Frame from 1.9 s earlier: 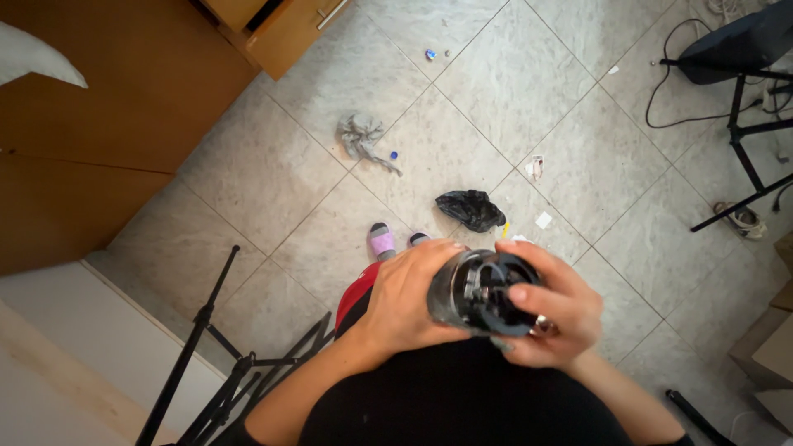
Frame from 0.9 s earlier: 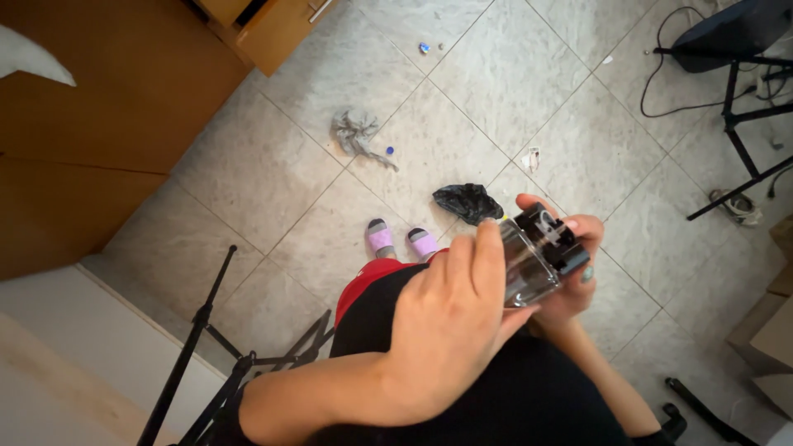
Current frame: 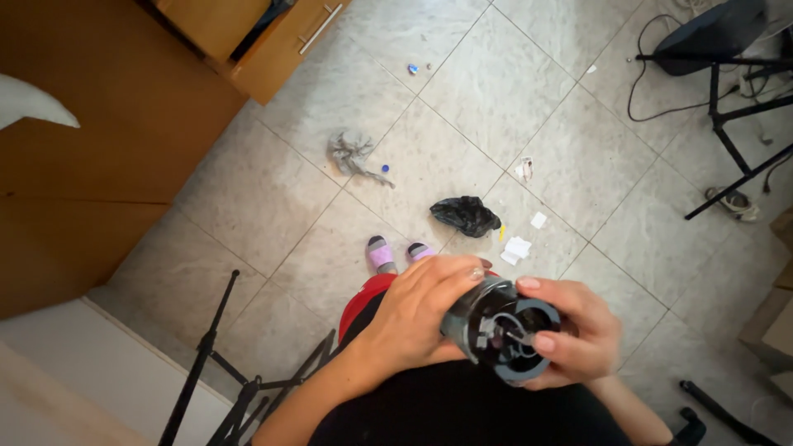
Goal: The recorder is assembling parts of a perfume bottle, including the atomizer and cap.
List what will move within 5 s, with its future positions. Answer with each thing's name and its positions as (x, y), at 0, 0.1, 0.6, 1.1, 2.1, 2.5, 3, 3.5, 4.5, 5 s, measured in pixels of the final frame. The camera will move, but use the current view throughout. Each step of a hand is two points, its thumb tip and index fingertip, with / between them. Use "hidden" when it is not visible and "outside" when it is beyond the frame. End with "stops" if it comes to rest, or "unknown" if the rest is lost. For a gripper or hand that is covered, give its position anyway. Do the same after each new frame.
glass perfume bottle with black top: (498, 327) (496, 328) (495, 311) (492, 297) (487, 266) (492, 264) (492, 270) (498, 278) (484, 272) (376, 251)
small gold spray atomizer: hidden hidden hidden (552, 327) (539, 291) (551, 285) (548, 298) (555, 305) (540, 294) (469, 197)
left hand: (488, 342)/(479, 274) (487, 340)/(475, 275) (485, 341)/(471, 263) (484, 330)/(465, 252) (483, 309)/(460, 228) (488, 307)/(462, 226) (491, 312)/(464, 231) (498, 317)/(471, 239) (491, 318)/(455, 233) (398, 294)/(337, 229)
right hand: (518, 371)/(537, 332) (513, 375)/(545, 339) (507, 354)/(525, 312) (507, 336)/(527, 293) (494, 292)/(512, 252) (508, 295)/(525, 248) (506, 293)/(521, 257) (508, 311)/(533, 265) (494, 321)/(540, 227) (490, 193)/(462, 150)

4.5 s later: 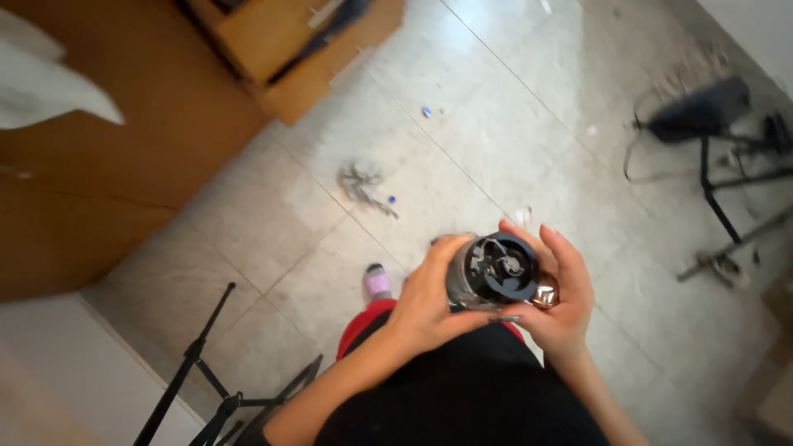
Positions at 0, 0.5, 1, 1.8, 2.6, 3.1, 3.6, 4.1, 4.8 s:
glass perfume bottle with black top: (493, 271) (391, 249) (406, 293) (425, 286) (397, 215) outside outside outside outside
small gold spray atomizer: (544, 292) (484, 205) (459, 295) (562, 246) (495, 155) outside outside outside outside
left hand: (495, 318)/(468, 235) (411, 286)/(364, 219) (416, 313)/(375, 261) (426, 312)/(392, 253) (416, 243)/(378, 178) outside outside outside outside
right hand: (500, 316)/(547, 232) (503, 203)/(480, 165) (470, 333)/(479, 275) (538, 293)/(551, 257) (507, 150)/(499, 123) outside outside outside outside

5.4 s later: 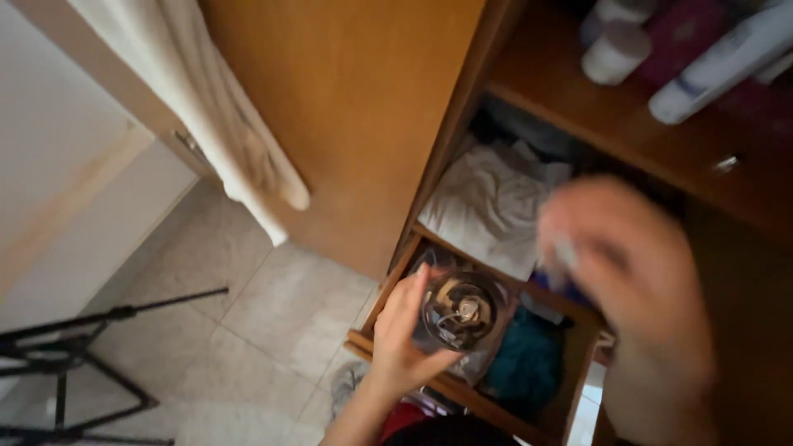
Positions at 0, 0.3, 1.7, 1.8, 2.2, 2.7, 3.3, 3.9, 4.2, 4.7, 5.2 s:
glass perfume bottle with black top: (457, 311) (472, 351) (568, 14) (565, 15) (577, 21) (577, 21) (577, 21) (577, 21) (577, 21) (577, 21) (588, 18)
left hand: (467, 340)/(425, 263) (483, 378)/(438, 303) (580, 56)/outside (576, 60)/outside (583, 233)/(575, 201) (511, 239)/(506, 222) (473, 271)/(471, 274) (461, 260)/(465, 267) (468, 249)/(472, 257) (476, 249)/(480, 258) (604, 73)/outside
right hand: (568, 243)/(553, 233) (543, 366)/(495, 344) (702, 153)/(738, 142) (697, 155)/(729, 146) outside outside (555, 43)/outside (592, 8)/outside (593, 6)/outside (588, 15)/outside (583, 23)/outside

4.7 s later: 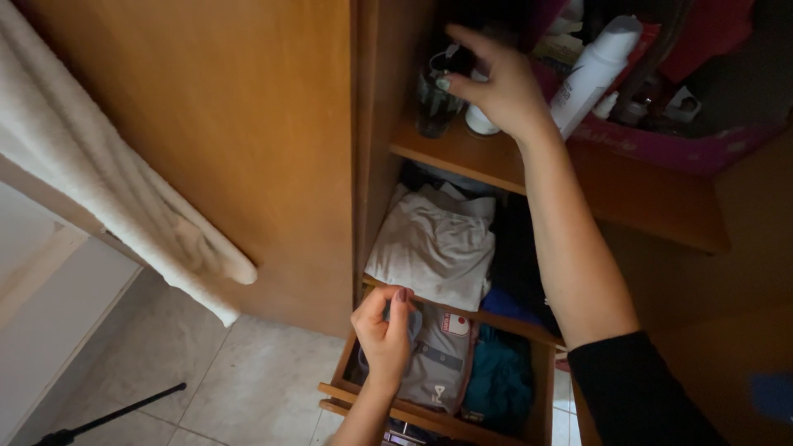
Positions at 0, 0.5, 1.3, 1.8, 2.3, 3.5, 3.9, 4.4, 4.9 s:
glass perfume bottle with black top: (439, 94) (448, 87) outside outside outside outside outside (481, 334) (468, 171)
left hand: (401, 290)/(407, 297) (471, 125)/(408, 67) outside outside outside outside outside (448, 430)/(380, 381) (410, 381)/(398, 361)
right hand: (445, 86)/(452, 25) (443, 92)/(457, 22) outside outside outside outside outside (468, 362)/(493, 277) (466, 185)/(470, 131)

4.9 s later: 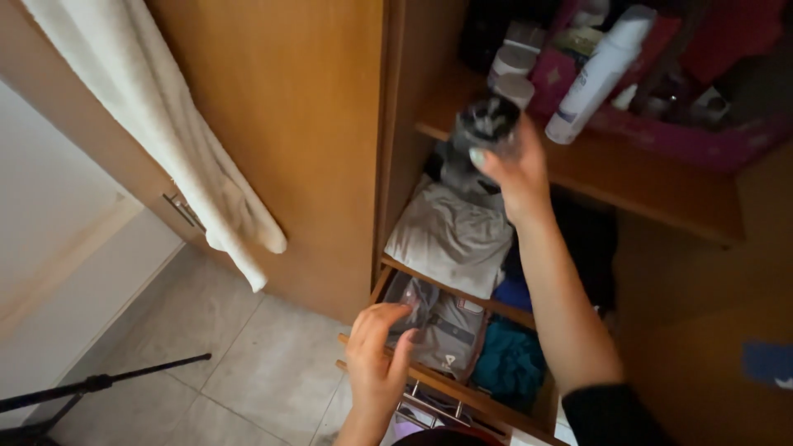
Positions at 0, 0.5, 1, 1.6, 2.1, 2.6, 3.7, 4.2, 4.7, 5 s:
glass perfume bottle with black top: (483, 142) (468, 80) (460, 62) (448, 82) (448, 82) hidden hidden hidden hidden hidden
left hand: (414, 331)/(405, 311) (408, 313)/(400, 298) (418, 305)/(414, 292) (428, 375)/(429, 351) outside/(399, 405) outside outside outside outside outside
right hand: (481, 156)/(490, 111) (455, 85)/(468, 57) (451, 93)/(466, 74) (358, 328)/(354, 287) outside/(336, 388) outside outside outside outside outside

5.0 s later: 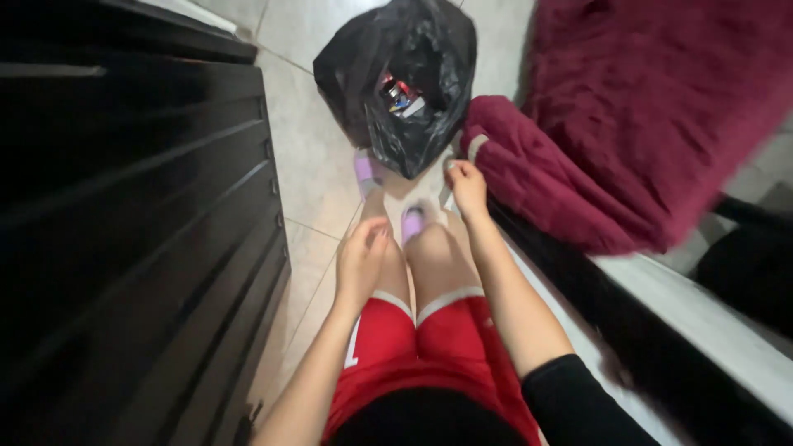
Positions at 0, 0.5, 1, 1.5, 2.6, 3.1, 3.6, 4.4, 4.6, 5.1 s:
chrome perfume cap assembly: hidden hidden (430, 107) (509, 262) outside outside outside outside outside outside
left hand: (380, 236)/(382, 222) (391, 161)/(391, 151) (391, 159)/(390, 146) (489, 286)/(506, 214) outside outside outside outside outside outside
right hand: (451, 164)/(445, 166) (398, 94)/(406, 100) (440, 111)/(438, 119) (479, 262)/(491, 240) outside outside outside outside outside outside

